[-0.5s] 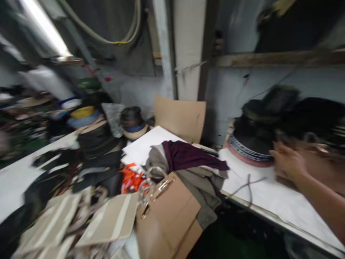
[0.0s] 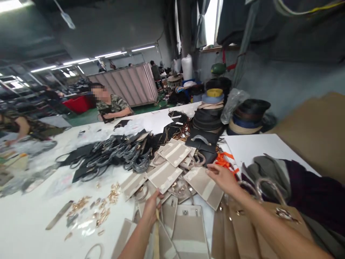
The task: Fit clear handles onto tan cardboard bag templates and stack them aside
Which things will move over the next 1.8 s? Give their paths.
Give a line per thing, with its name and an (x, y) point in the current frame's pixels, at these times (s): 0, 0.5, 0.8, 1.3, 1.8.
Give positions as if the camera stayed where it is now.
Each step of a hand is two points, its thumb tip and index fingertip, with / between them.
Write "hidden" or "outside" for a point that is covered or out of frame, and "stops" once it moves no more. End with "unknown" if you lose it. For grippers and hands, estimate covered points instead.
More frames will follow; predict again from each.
tan bag panel with tape strips and clear handle: (163, 176) (160, 176) (159, 172) (159, 176) (154, 189)
tan bag panel with pale stripe: (205, 186) (198, 180) (193, 177) (197, 185) (196, 187)
left hand: (159, 189)/(161, 195) (157, 187)/(159, 189) (151, 184)/(160, 188) (158, 186)/(161, 191) (151, 202)/(154, 203)

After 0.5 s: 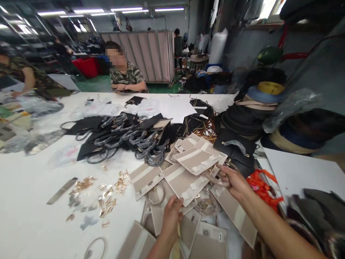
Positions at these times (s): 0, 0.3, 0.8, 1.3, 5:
tan bag panel with tape strips and clear handle: (185, 182) (184, 176) (182, 180) (179, 200) hidden
tan bag panel with pale stripe: (243, 206) (237, 200) (237, 209) (248, 221) (268, 250)
left hand: (183, 198)/(182, 198) (175, 191)/(182, 196) (184, 195)/(184, 201) (179, 221)/(177, 217) unknown

